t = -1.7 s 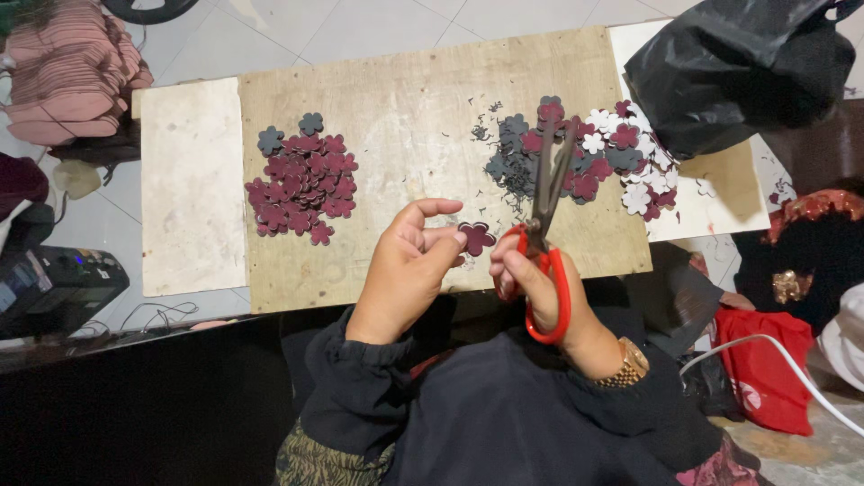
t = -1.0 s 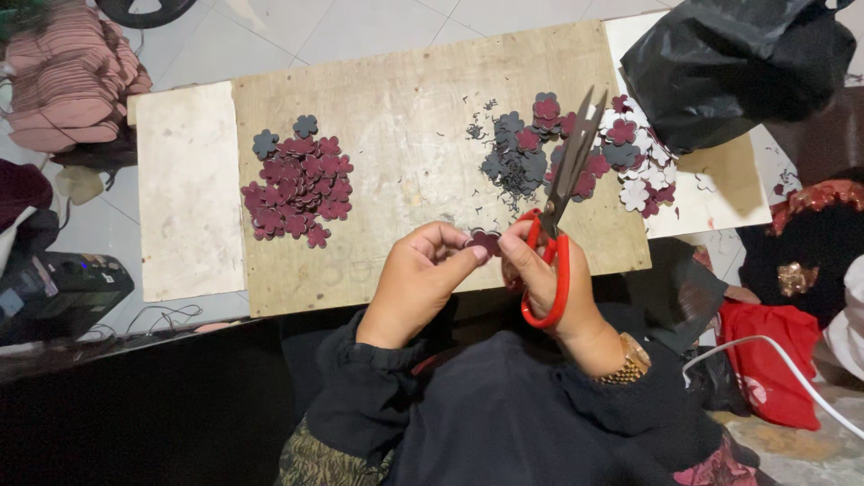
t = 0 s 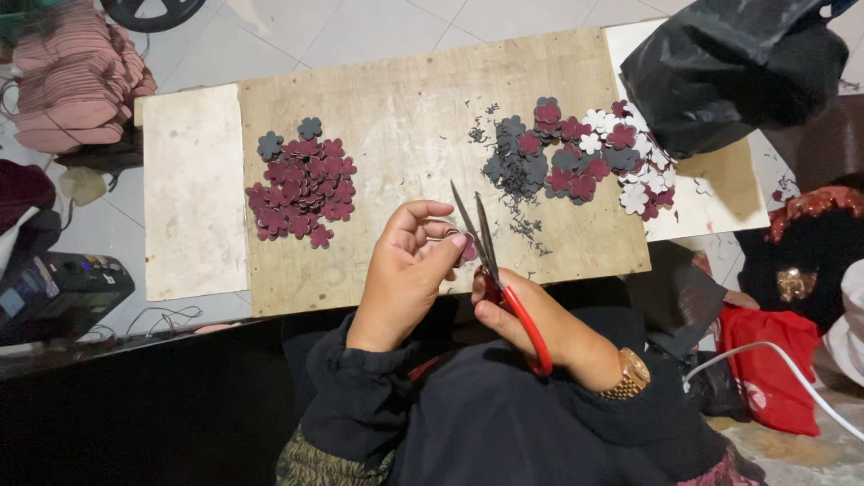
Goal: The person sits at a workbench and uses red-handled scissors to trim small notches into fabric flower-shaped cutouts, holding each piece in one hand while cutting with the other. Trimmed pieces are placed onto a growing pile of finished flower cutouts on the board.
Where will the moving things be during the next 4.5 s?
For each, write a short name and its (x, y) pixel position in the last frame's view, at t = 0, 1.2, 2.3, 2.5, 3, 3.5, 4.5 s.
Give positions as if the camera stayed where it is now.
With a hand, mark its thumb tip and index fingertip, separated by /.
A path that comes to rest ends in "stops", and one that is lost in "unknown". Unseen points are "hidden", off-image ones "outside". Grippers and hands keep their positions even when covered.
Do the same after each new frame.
red-handled scissors: (497, 281) (496, 277) (493, 280) (493, 281) (494, 276) (518, 265) (528, 270)
maroon fabric flower cutout: (463, 247) (465, 244) (452, 238) (451, 238) (448, 236) (421, 216) hidden
left hand: (458, 240)/(449, 214) (460, 236)/(441, 212) (444, 231)/(420, 206) (443, 229)/(418, 205) (439, 227)/(418, 203) (413, 211)/(393, 194) (371, 133)/(323, 90)
right hand: (478, 309)/(478, 299) (484, 290)/(481, 305) (484, 297)/(491, 313) (483, 301)/(492, 315) (484, 291)/(495, 313) (516, 274)/(513, 298) (520, 281)/(517, 299)

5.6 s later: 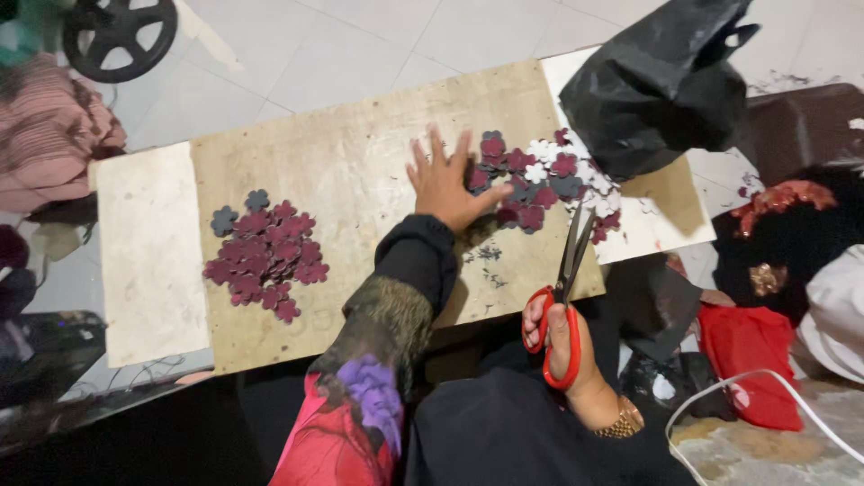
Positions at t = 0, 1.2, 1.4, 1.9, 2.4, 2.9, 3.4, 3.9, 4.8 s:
red-handled scissors: (563, 293) (578, 296) (582, 300) (567, 293) (566, 237) (544, 228) (553, 237) (489, 323) (471, 347)
maroon fabric flower cutout: hidden hidden hidden (522, 248) (510, 249) (468, 245) (473, 261) (446, 275) (433, 299)
heap of grey and maroon flower cutouts: (497, 185) (496, 216) (490, 216) (485, 223) stops
left hand: (517, 189)/(469, 121) (525, 268)/(510, 225) (535, 257)/(529, 231) (519, 248)/(517, 242) (502, 247)/(501, 223) (456, 254)/(446, 216) (459, 259)/(461, 254) (433, 273)/(431, 245) (425, 302)/(402, 280)
right hand: (559, 306)/(536, 320) (564, 304)/(548, 321) (564, 306)/(551, 321) (539, 305)/(537, 316) (521, 261)/(535, 254) (515, 244)/(527, 242) (489, 267)/(511, 262) (461, 365)/(459, 325) (468, 389)/(443, 347)

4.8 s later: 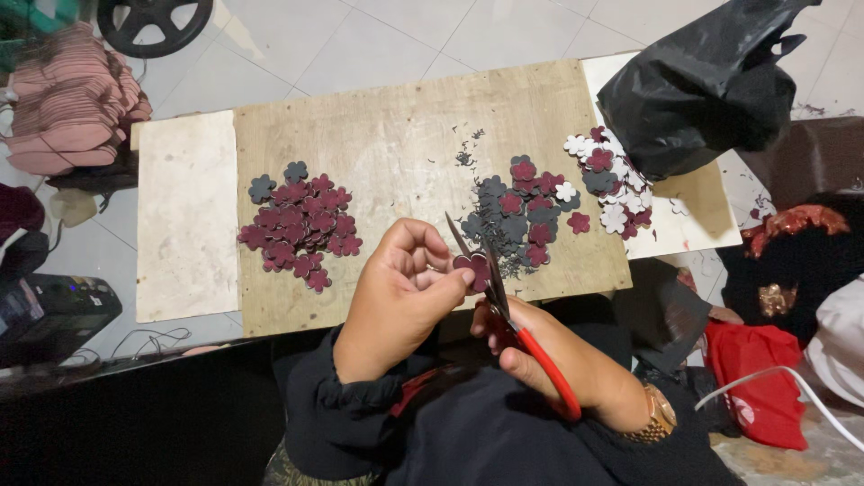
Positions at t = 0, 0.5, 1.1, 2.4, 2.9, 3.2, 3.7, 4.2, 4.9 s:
red-handled scissors: (506, 321) (500, 320) (507, 321) (514, 304) (512, 302) (522, 289) (503, 303) (500, 311) (495, 317)
maroon fabric flower cutout: (473, 271) (469, 279) (476, 283) (497, 273) (492, 272) (479, 266) (460, 251) (467, 258) (466, 273)
left hand: (464, 274)/(444, 251) (461, 279)/(438, 253) (472, 290)/(467, 274) (494, 275)/(485, 276) (488, 271)/(481, 271) (478, 263)/(469, 257) (451, 257)/(455, 247) (464, 261)/(447, 245) (463, 277)/(445, 250)
right hand: (507, 357)/(474, 324) (498, 362)/(481, 335) (508, 360)/(475, 322) (506, 335)/(492, 327) (508, 328)/(492, 332) (520, 311)/(498, 316) (488, 337)/(477, 318) (489, 351)/(469, 315) (489, 358)/(473, 327)

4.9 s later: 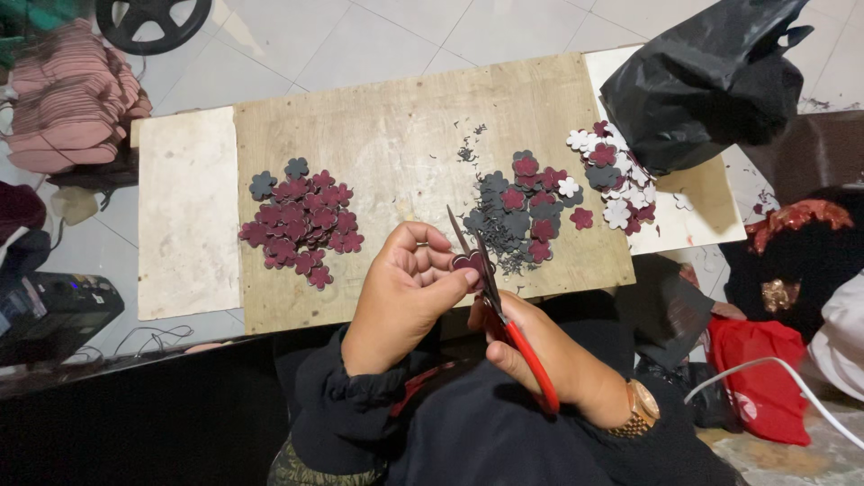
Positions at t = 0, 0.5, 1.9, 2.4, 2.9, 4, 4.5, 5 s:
red-handled scissors: (498, 313) (512, 309) (507, 300) (517, 289) (499, 304) (493, 316) stops
maroon fabric flower cutout: (468, 269) (487, 275) (491, 274) (465, 261) (456, 257) (461, 269) (459, 275) (457, 276)
left hand: (466, 273)/(447, 246) (477, 279)/(469, 274) (482, 274)/(477, 275) (468, 265)/(462, 254) (445, 256)/(456, 248) (454, 278)/(429, 221) stops
right hand: (493, 354)/(476, 323) (512, 347)/(474, 314) (502, 326)/(487, 332) (519, 317)/(491, 316) (484, 336)/(475, 322) (489, 354)/(472, 334) (498, 362)/(464, 330) (494, 357)/(470, 340)

